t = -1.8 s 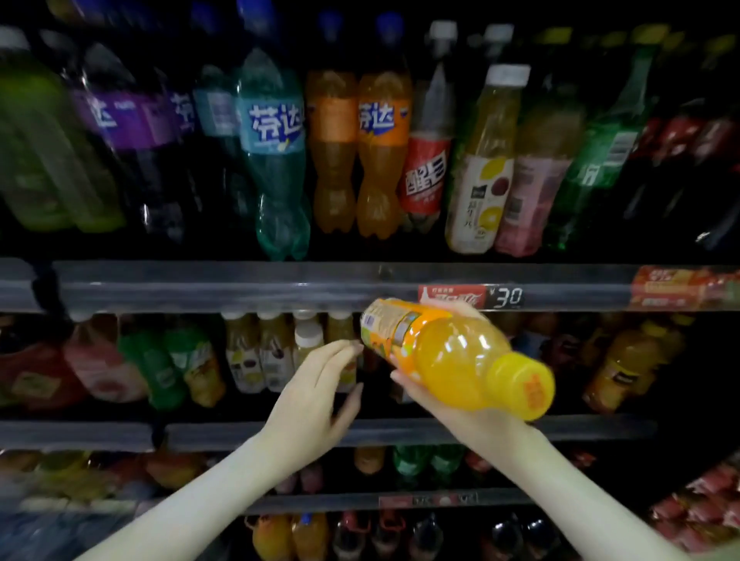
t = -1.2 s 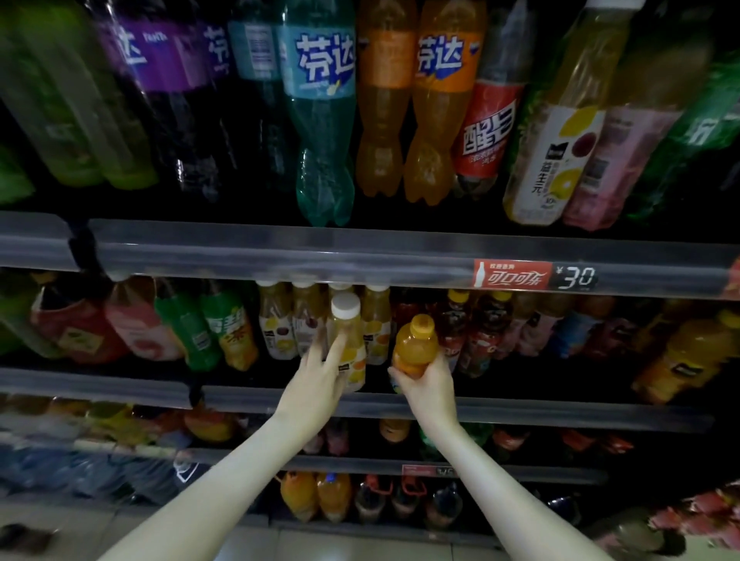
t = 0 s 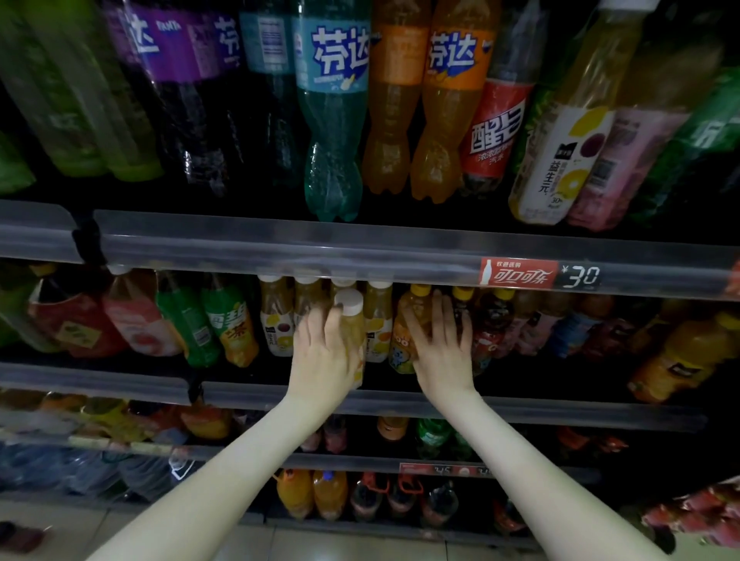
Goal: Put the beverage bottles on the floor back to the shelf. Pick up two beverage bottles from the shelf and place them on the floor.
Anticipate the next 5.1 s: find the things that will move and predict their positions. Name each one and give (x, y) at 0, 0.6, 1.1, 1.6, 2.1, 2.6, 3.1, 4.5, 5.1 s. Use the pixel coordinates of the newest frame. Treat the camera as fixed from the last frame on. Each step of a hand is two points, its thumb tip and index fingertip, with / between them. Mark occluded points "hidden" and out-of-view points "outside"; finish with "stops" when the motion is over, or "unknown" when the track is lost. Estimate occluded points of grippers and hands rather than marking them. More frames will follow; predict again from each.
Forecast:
yellow juice bottle with white cap and white fruit label: (578, 121) (578, 121) (587, 97) (575, 96) (591, 184) (414, 352) (378, 331) hidden (408, 333)
juice bottle with pink label and dark cap: (636, 139) (636, 139) (636, 139) (636, 139) (636, 139) (636, 139) (636, 139) (659, 109) outside
left hand: (355, 340)/(337, 302) (509, 192)/(519, 121) (493, 184)/(511, 93) (451, 201)/(485, 128) (335, 328)/(337, 300) (340, 354)/(320, 331) (354, 358)/(325, 335) (673, 152)/(627, 51) outside
right hand: (422, 373)/(415, 303) (534, 168)/(618, 86) (546, 130)/(663, 41) (532, 124)/(622, 54) (504, 222)/(586, 188) (387, 373)/(423, 337) (356, 354)/(385, 327) (688, 172)/outside outside

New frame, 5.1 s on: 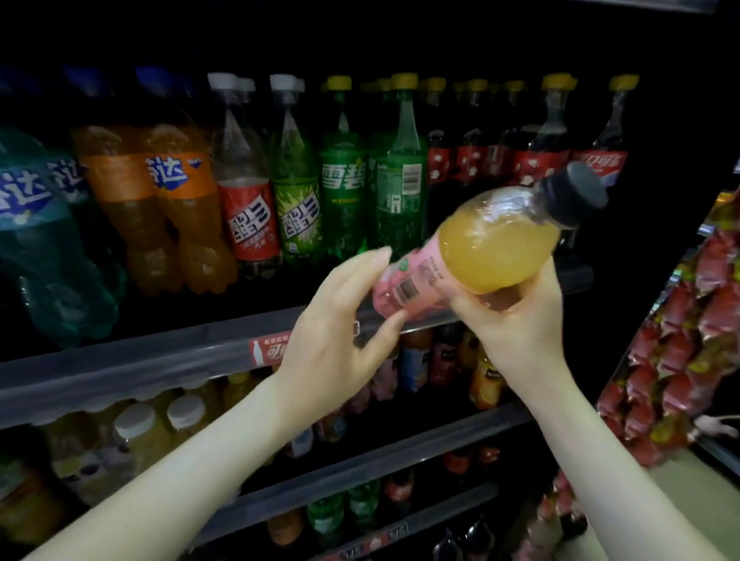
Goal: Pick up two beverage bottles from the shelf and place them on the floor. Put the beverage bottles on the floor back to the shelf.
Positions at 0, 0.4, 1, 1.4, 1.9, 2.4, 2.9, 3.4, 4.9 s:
juice bottle with pink label and dark cap: (480, 245) (433, 396) (366, 392) (371, 406) stops
left hand: (399, 323)/(389, 268) (330, 443)/(346, 408) (317, 454)/(324, 411) (383, 356)/(393, 331) (371, 310)/(367, 271) (397, 285)/(397, 235) (406, 249)/(409, 175) (459, 407)/(484, 373) outside
right hand: (438, 295)/(487, 236) (409, 417)/(438, 373) (354, 408)/(375, 370) (381, 380)/(375, 352) (410, 287)/(413, 254) (424, 278)/(444, 226) (411, 253)/(429, 185) (487, 382)/(512, 354) outside

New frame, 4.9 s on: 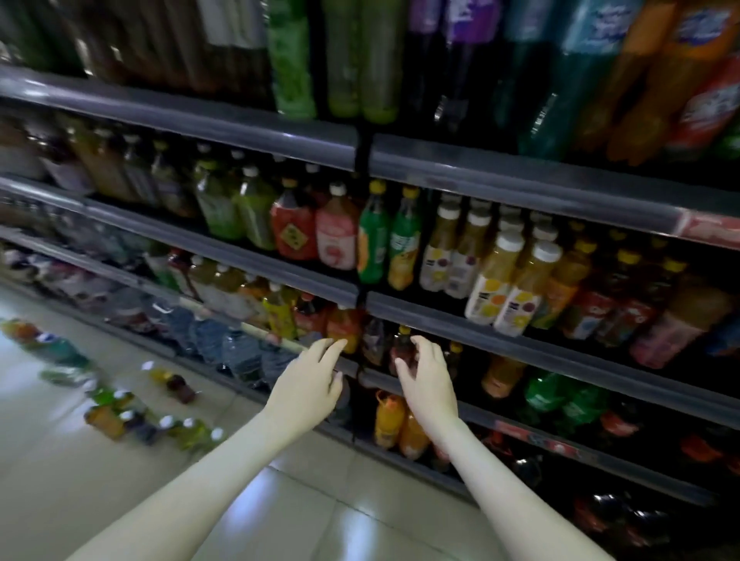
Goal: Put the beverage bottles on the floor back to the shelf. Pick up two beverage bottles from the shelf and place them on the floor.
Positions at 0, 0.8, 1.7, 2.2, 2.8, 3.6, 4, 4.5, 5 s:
green tea bottle with lime label and white cap: (67, 376) (67, 376) (67, 376) (67, 376) (67, 376) (67, 376) (19, 378) outside outside
left hand: (339, 372)/(343, 338) (253, 257)/(260, 228) (113, 226)/(123, 201) (0, 260)/(10, 237) outside outside outside outside outside
right hand: (398, 354)/(412, 332) (319, 257)/(350, 235) (163, 232)/(187, 212) (70, 252)/(91, 231) outside (48, 374)/(55, 366) (2, 382)/(5, 369) outside outside

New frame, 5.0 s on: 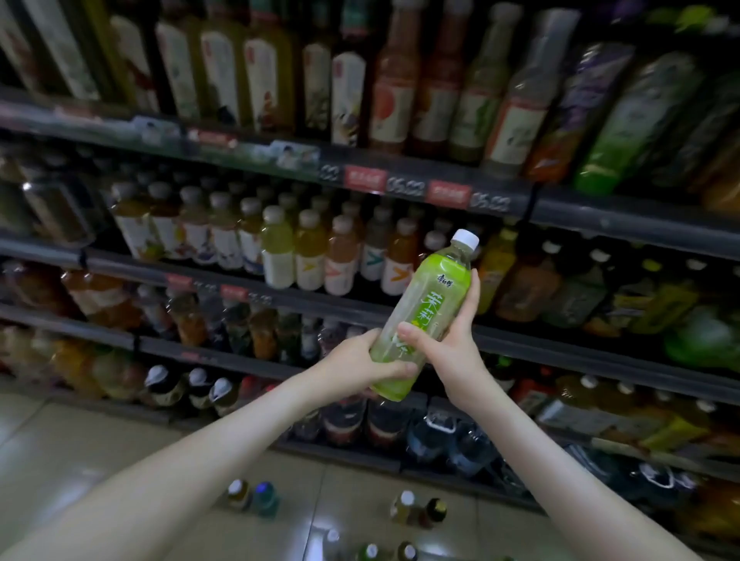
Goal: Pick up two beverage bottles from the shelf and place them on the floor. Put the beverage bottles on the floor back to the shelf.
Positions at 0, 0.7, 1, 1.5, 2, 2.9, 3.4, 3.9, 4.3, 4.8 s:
green tea bottle with lime label and white cap: (423, 315) (734, 206) outside outside outside outside outside outside outside outside
left hand: (421, 370)/(407, 345) (604, 183)/(609, 150) (635, 177)/(663, 123) outside outside outside outside outside outside outside
right hand: (401, 331)/(468, 267) (688, 205)/outside outside outside outside outside outside outside outside outside

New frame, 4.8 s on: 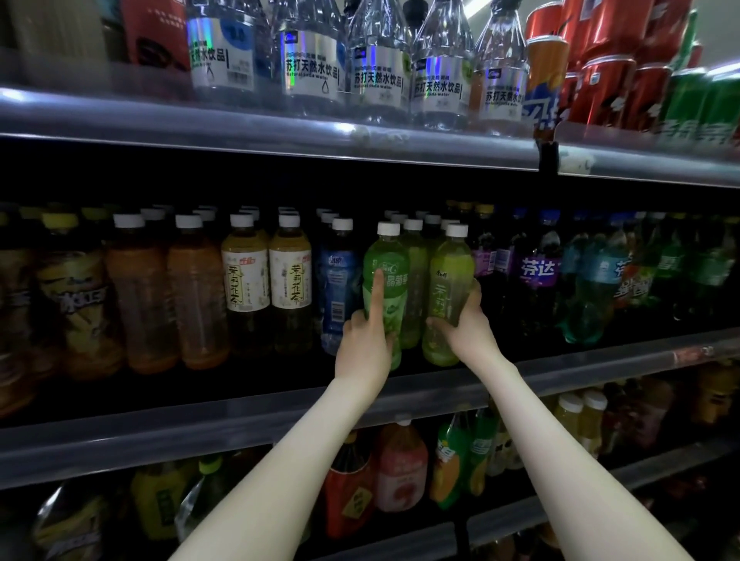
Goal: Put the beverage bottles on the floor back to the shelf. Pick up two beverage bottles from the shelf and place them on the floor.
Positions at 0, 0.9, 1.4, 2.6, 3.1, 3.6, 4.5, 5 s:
green tea bottle with lime label and white cap: hidden hidden outside outside outside (457, 318) (423, 297) (426, 292)
left hand: (392, 332)/(372, 273) (303, 518)/(311, 471) outside outside outside/(255, 505) (333, 349)/(325, 320) (393, 337)/(356, 296) (370, 390)/(360, 337)
right hand: (427, 318)/(471, 276) (344, 489)/(358, 443) outside outside outside/(223, 547) (420, 342)/(443, 329) (402, 334)/(443, 302) (405, 360)/(444, 325)

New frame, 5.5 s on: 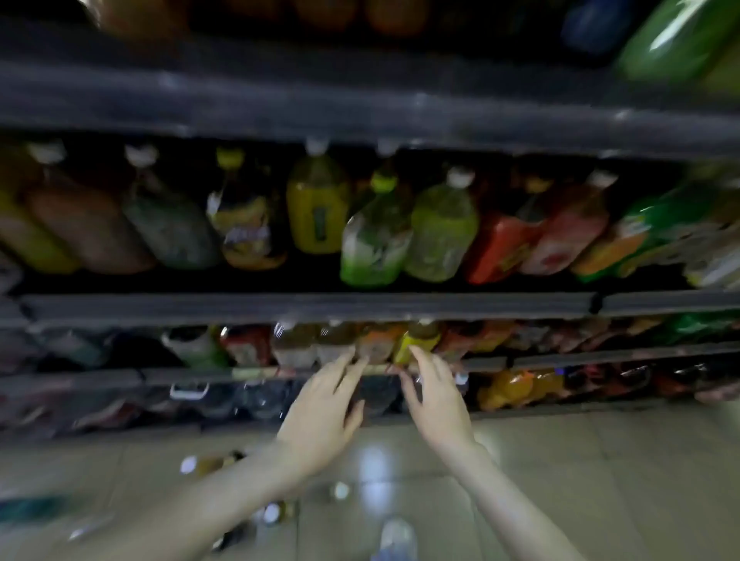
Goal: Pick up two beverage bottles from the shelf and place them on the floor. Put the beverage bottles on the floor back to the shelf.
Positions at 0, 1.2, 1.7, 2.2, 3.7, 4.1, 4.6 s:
pale yellow C100 bottle: (338, 492) (262, 550) outside outside hidden hidden hidden
left hand: (349, 412)/(353, 369) outside/(262, 515) outside outside unknown
right hand: (397, 382)/(403, 353) (273, 540)/(283, 525) outside outside unknown

